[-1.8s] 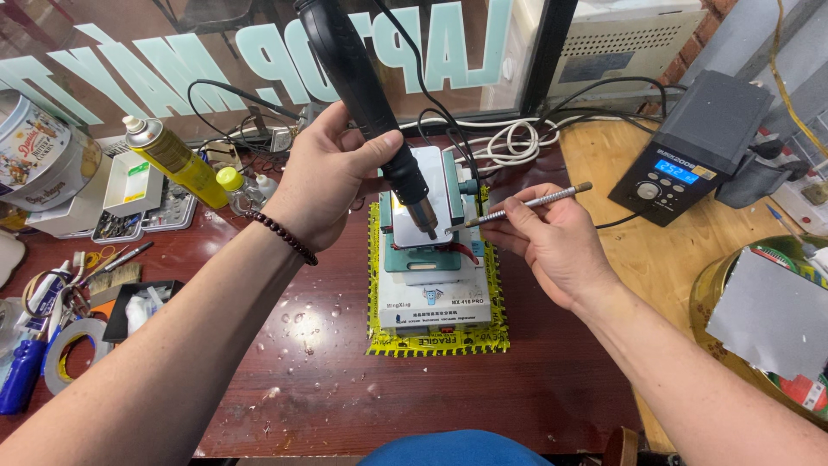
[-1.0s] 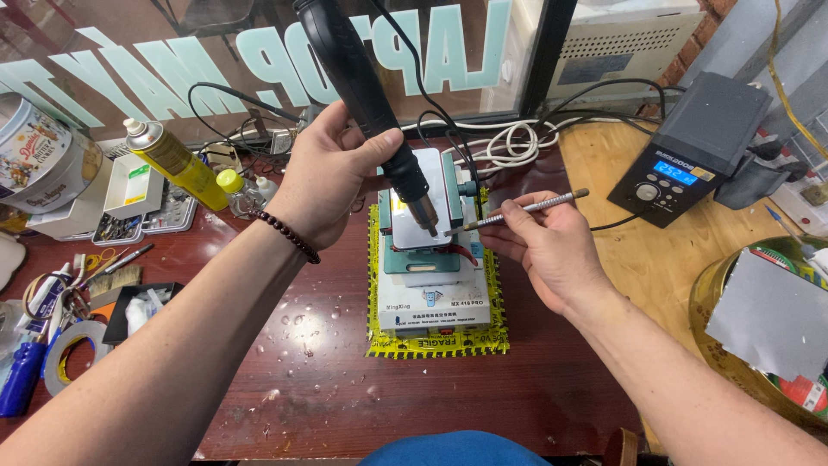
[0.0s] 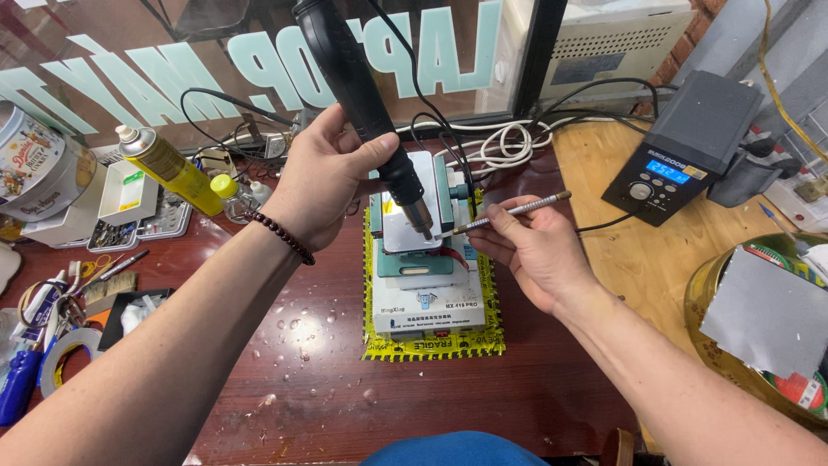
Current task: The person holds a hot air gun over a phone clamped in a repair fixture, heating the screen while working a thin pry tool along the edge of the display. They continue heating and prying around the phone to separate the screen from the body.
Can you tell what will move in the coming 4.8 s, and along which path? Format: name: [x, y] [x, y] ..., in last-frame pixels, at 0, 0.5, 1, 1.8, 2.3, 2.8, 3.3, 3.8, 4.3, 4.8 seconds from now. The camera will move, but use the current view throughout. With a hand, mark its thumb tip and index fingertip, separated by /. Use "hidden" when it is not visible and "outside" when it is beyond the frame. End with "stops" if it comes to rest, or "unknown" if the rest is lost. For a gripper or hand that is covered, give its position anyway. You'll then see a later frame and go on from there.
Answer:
black hot air gun: [365, 106] [365, 106] [369, 108] [340, 109] [334, 147] [324, 157] [331, 142] [342, 114] [351, 107] [353, 108]
thin metal pry tool: [508, 214] [507, 221] [509, 224] [536, 179] [468, 178] [448, 188] [486, 215] [482, 233] stops
left hand: [390, 141]/[385, 107] [391, 140]/[387, 107] [394, 141]/[389, 110] [363, 140]/[357, 119] [377, 178]/[369, 163] [372, 191]/[366, 167] [358, 173]/[349, 161] [368, 139]/[368, 117] [380, 133]/[375, 113] [382, 133]/[378, 108]
right hand: [494, 209]/[493, 211] [494, 211]/[494, 220] [498, 214]/[495, 221] [534, 170]/[527, 172] [482, 174]/[471, 174] [472, 194]/[480, 195] [494, 226]/[486, 215] [492, 236]/[484, 226] stops

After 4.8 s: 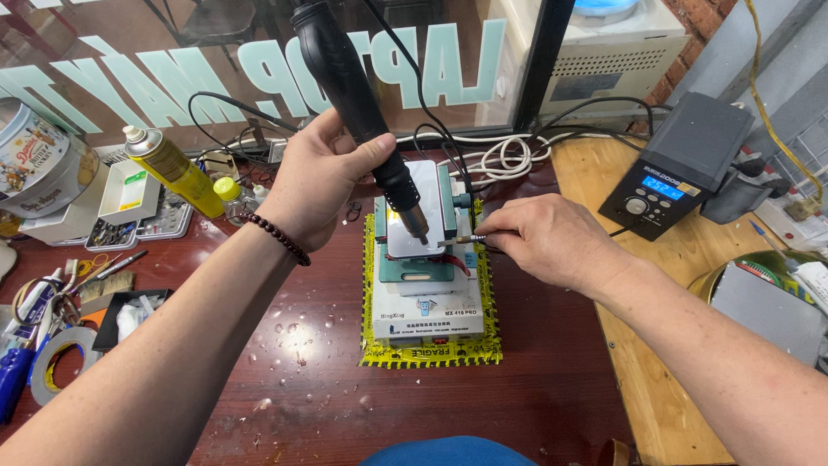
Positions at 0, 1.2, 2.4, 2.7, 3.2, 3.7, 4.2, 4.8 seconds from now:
black hot air gun: [361, 115] [371, 119] [337, 124] [347, 115] [364, 116] stops
thin metal pry tool: [480, 238] [475, 242] [474, 254] [470, 254] [470, 248] [474, 247] [468, 252] [467, 249]
left hand: [388, 141]/[385, 116] [396, 147]/[395, 120] [365, 148]/[358, 131] [374, 141]/[371, 117] [389, 146]/[387, 120] [385, 144]/[384, 121] stops
right hand: [491, 240]/[486, 235] [484, 244]/[475, 240] [480, 259]/[476, 246] [476, 258]/[475, 248] [480, 252]/[473, 244] stops

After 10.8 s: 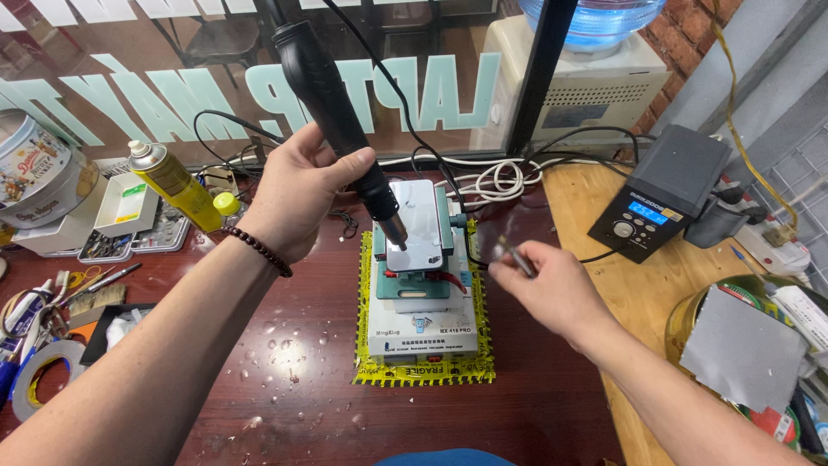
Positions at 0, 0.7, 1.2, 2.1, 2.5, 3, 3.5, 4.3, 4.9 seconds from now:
black hot air gun: [343, 129] [327, 139] [325, 139] [357, 127] [343, 131] [341, 139] [362, 135] [370, 134] [372, 135]
thin metal pry tool: [521, 261] [480, 213] [474, 205] [504, 208] [504, 229] [479, 268] [476, 268] [467, 267] [466, 268]
left hand: [366, 157]/[363, 131] [352, 163]/[349, 137] [351, 164]/[348, 144] [375, 155]/[379, 140] [365, 159]/[366, 135] [366, 166]/[362, 144] [386, 161]/[381, 138] [392, 162]/[389, 139] [395, 164]/[392, 139]
right hand: [495, 271]/[503, 277] [457, 213]/[461, 227] [462, 202]/[469, 227] [491, 207]/[496, 230] [501, 241]/[497, 231] [488, 278]/[484, 262] [489, 275]/[484, 265] [478, 270]/[476, 265] [475, 271]/[476, 268]

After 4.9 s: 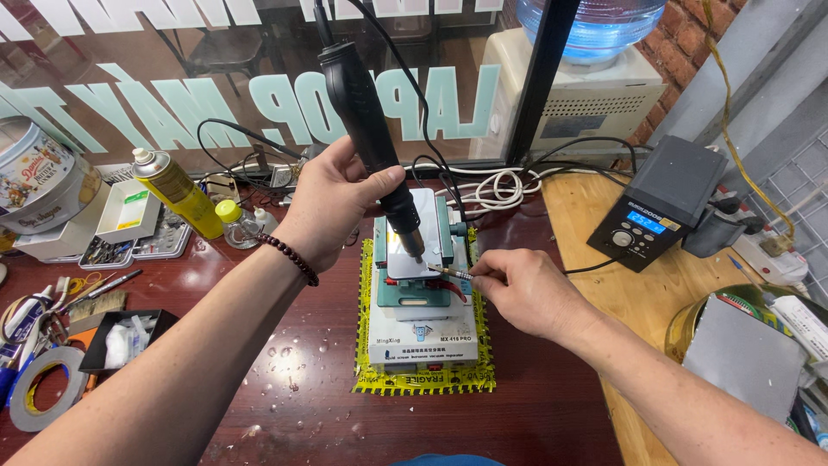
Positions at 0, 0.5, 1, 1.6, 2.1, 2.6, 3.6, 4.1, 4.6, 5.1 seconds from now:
thin metal pry tool: [466, 276] [466, 276] [465, 276] [465, 275] [464, 276] [464, 276] [456, 283] [454, 285] [481, 292] [471, 283]
right hand: [475, 279]/[475, 276] [475, 281]/[474, 277] [474, 283]/[474, 280] [473, 284]/[475, 283] [472, 283]/[474, 283] [473, 283]/[475, 285] [464, 292]/[466, 290] [461, 293]/[464, 295] [479, 297]/[479, 282] [485, 289]/[485, 286]

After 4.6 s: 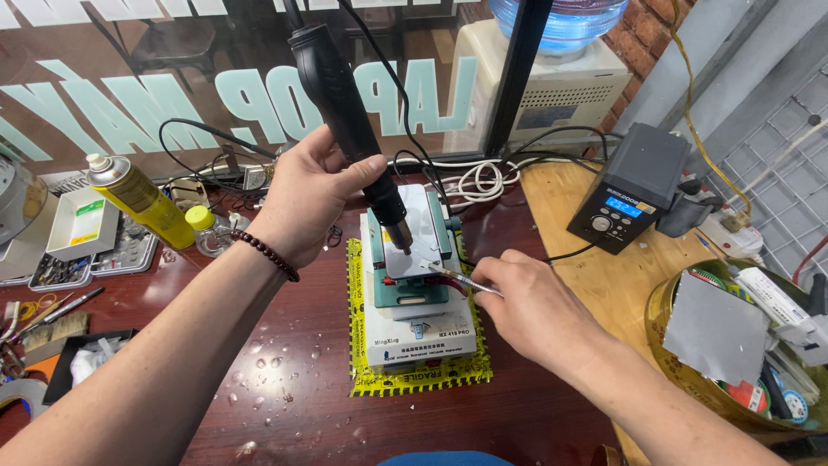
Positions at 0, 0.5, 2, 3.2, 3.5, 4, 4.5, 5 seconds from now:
black hot air gun: [354, 135] [362, 134] [363, 131] [374, 135] [366, 131] [375, 132] [372, 133] [365, 132]
thin metal pry tool: [476, 286] [464, 277] [459, 272] stops
left hand: [378, 163]/[377, 135] [383, 164]/[380, 139] [383, 159]/[382, 132] [393, 165]/[393, 139] [387, 164]/[386, 135] [395, 162]/[393, 138] [391, 165]/[389, 139] [386, 162]/[385, 133]
right hand: [475, 291]/[473, 276] [479, 282]/[477, 279] [468, 276]/[467, 270] [459, 278]/[466, 275] stops

